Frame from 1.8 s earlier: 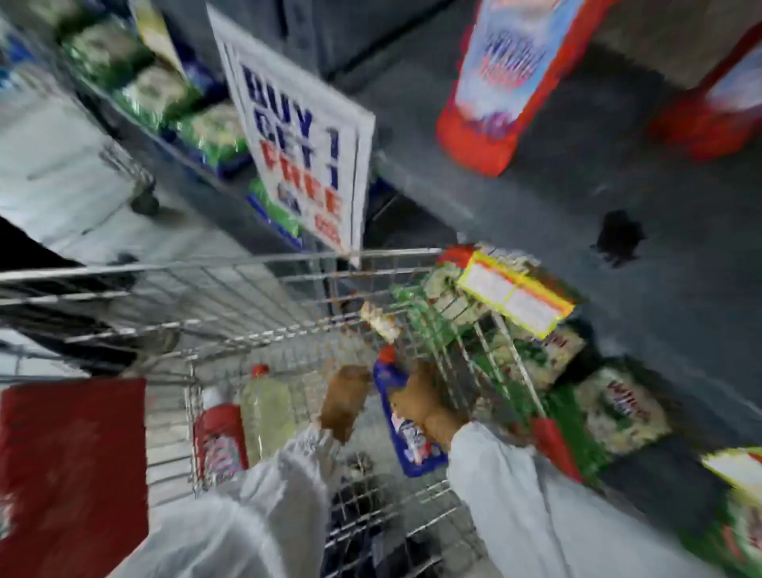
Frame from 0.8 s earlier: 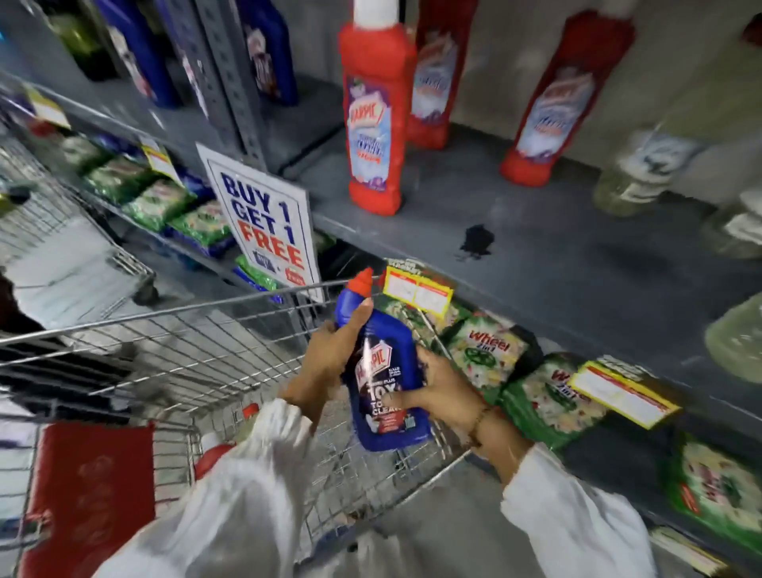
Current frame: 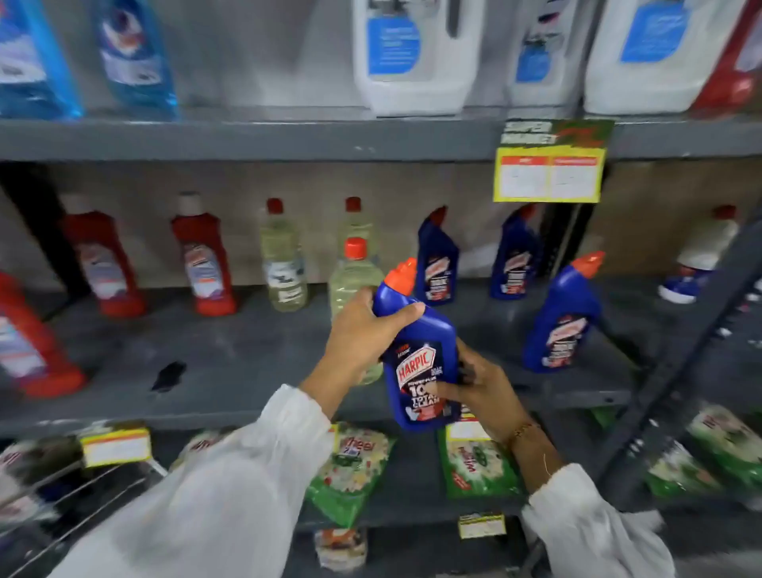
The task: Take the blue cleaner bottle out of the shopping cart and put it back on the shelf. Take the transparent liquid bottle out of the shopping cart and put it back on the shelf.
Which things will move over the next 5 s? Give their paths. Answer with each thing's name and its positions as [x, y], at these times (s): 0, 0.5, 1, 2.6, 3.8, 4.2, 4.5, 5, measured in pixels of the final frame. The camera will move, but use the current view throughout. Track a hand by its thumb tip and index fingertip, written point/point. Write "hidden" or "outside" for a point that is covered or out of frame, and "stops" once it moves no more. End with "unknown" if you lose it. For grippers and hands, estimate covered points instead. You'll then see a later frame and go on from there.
blue Harpic cleaner bottle: [417, 355] [463, 325] [472, 328] stops
transparent liquid bottle with red cap: [285, 486] [451, 368] hidden hidden [225, 349] [280, 320] stops
left hand: [427, 307]/[403, 304] [487, 289]/[463, 273] [337, 357]/[337, 347] outside [231, 315]/[217, 292] [287, 307]/[269, 272] [138, 360]/[126, 348] outside
right hand: [425, 395]/[429, 343] [473, 347]/[482, 316] [370, 402]/[371, 385] outside [214, 410]/[226, 358] [270, 370]/[288, 326] [180, 418]/[197, 400] outside

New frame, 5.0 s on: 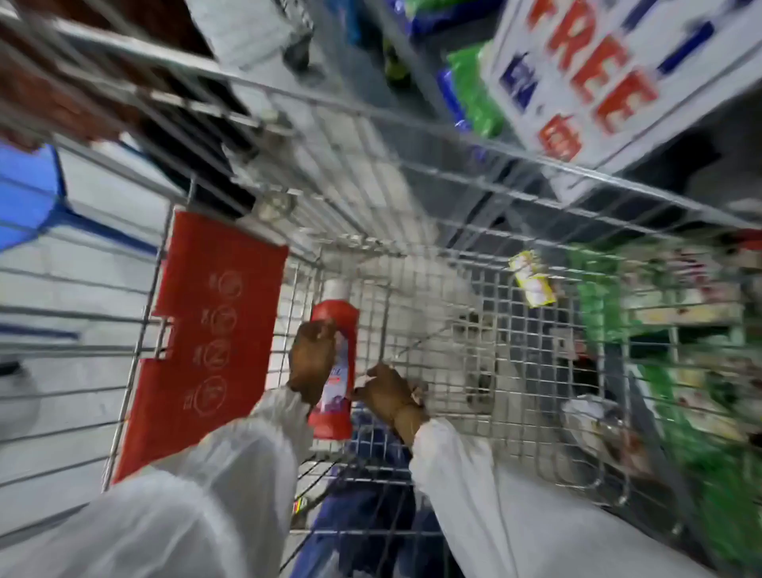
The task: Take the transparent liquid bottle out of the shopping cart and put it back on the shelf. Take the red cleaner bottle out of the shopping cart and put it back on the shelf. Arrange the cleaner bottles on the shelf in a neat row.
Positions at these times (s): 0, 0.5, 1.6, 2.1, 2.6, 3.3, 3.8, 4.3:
right hand: [353, 391]/[363, 378] [330, 382]/[342, 371] outside unknown

